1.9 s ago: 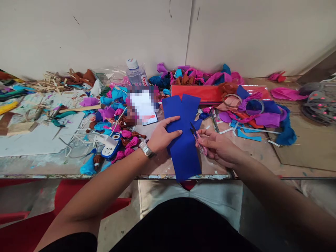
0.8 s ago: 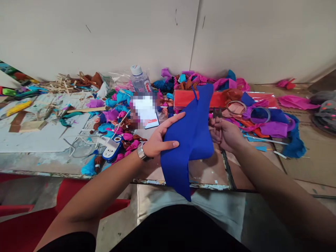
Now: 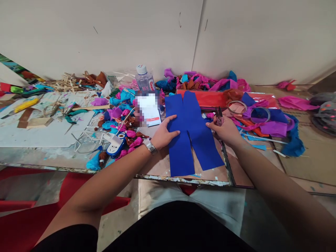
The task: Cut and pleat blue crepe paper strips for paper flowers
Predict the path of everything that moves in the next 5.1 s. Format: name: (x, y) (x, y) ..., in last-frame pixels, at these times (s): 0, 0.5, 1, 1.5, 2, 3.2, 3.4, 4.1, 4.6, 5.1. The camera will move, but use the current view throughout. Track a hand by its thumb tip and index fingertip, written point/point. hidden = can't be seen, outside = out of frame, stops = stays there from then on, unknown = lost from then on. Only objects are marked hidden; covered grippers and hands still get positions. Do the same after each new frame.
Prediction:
blue crepe paper strip with a pointed end: (178, 136) (179, 135) (179, 135) (182, 137) (181, 138) (182, 138) (182, 138) (181, 139) (181, 140) (182, 142)
pink thread snips: (219, 118) (204, 138) (200, 152) (203, 148) (203, 147) (199, 143) stops
left hand: (180, 131)/(177, 116) (181, 130)/(177, 115) (182, 131)/(180, 118) (184, 136)/(182, 116) (182, 137)/(180, 116) (184, 136)/(180, 116) (184, 137)/(180, 116) (184, 136)/(179, 116) (185, 136)/(180, 115) (186, 138)/(183, 118)
right hand: (204, 124)/(212, 122) (202, 128)/(196, 136) (196, 143)/(192, 151) (198, 139)/(197, 148) (198, 138)/(200, 150) (196, 137)/(206, 143) (196, 136)/(205, 143) (195, 135)/(204, 143) (196, 133)/(204, 141) (197, 132)/(204, 141)

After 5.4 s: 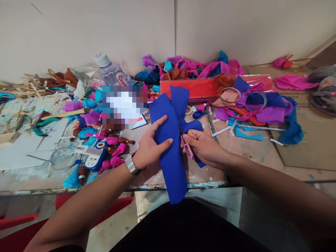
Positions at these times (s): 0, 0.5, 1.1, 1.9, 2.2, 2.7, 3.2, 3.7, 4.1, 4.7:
blue crepe paper strip with a pointed end: (169, 145) (169, 145) (170, 146) (173, 146) (172, 146) (172, 147) (177, 149) (177, 149) (178, 151) (181, 151)
pink thread snips: (186, 143) (187, 142) (187, 141) (188, 134) (187, 129) (187, 132) (190, 136) (189, 135) (186, 131) hidden
left hand: (173, 140)/(167, 116) (174, 141)/(168, 117) (174, 140)/(166, 115) (175, 141)/(167, 115) (175, 141)/(167, 116) (174, 139)/(166, 116) (175, 141)/(171, 124) (172, 141)/(172, 127) (174, 141)/(172, 126) (175, 144)/(170, 140)
right hand: (182, 134)/(193, 141) (184, 132)/(194, 140) (185, 131)/(194, 138) (183, 133)/(195, 137) (184, 129)/(188, 132) (189, 125)/(186, 138) (188, 125)/(190, 138) (187, 127)/(192, 138) (184, 131)/(182, 133) (188, 126)/(186, 138)

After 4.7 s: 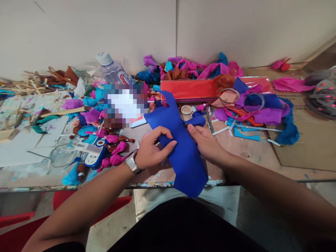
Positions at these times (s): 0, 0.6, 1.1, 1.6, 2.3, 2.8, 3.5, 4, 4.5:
rectangular blue crepe paper strip: (193, 121) (195, 121) (196, 121) (197, 121) (200, 115) stops
left hand: (175, 143)/(170, 139) (175, 143)/(170, 138) (176, 145)/(172, 140) (176, 146)/(173, 140) (177, 148)/(176, 139) (179, 149)/(180, 138) (180, 154)/(182, 143) stops
right hand: (188, 124)/(186, 137) (184, 129)/(181, 130) (185, 126)/(182, 135) (186, 126)/(181, 134) (189, 122)/(190, 135) (188, 120)/(183, 131) (188, 120)/(185, 131) stops

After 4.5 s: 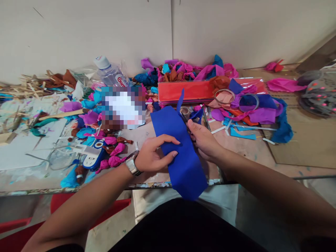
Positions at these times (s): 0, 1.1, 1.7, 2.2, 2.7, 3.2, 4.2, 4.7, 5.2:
blue crepe paper strip with a pointed end: (180, 151) (180, 151) (179, 153) (187, 116) (192, 95) (197, 82) (199, 85) stops
rectangular blue crepe paper strip: (196, 115) (196, 115) (196, 115) (196, 115) (196, 115) (196, 115) (183, 174) (193, 162) (181, 153)
pink thread snips: hidden hidden hidden hidden (215, 81) (213, 83) (206, 154) (217, 135) (219, 134)
left hand: (176, 154)/(178, 145) (178, 157)/(182, 149) (176, 155)/(179, 147) (169, 148)/(162, 119) (175, 146)/(175, 125) (172, 140)/(165, 115) (164, 128)/(166, 117) (182, 186)/(189, 144) (158, 168)/(160, 166)

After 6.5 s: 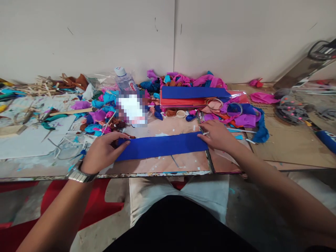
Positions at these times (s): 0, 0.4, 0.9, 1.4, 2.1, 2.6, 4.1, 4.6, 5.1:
rectangular blue crepe paper strip: (162, 146) (159, 142) (151, 139) (153, 145) (155, 149) (150, 145) stops
left hand: (129, 142)/(128, 139) (118, 144)/(119, 141) (95, 147)/(96, 143) (100, 160)/(106, 157) (118, 161)/(124, 152) (182, 152)/(188, 140) (175, 149)/(185, 136) (175, 149)/(185, 139) (175, 150)/(185, 138)
right hand: (200, 134)/(200, 128) (200, 134)/(199, 132) (206, 131)/(204, 133) (205, 141)/(204, 143) (199, 140)/(195, 141) (189, 130)/(187, 129) (187, 136)/(184, 129) (187, 137)/(184, 130) (188, 137)/(184, 133)

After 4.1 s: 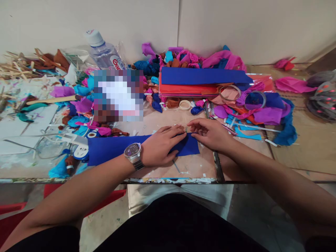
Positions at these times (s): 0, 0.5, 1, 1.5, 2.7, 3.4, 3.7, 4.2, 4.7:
right hand: (192, 135)/(188, 126) (191, 136)/(188, 128) (193, 136)/(188, 132) (193, 136)/(187, 136) (196, 139)/(185, 141) stops

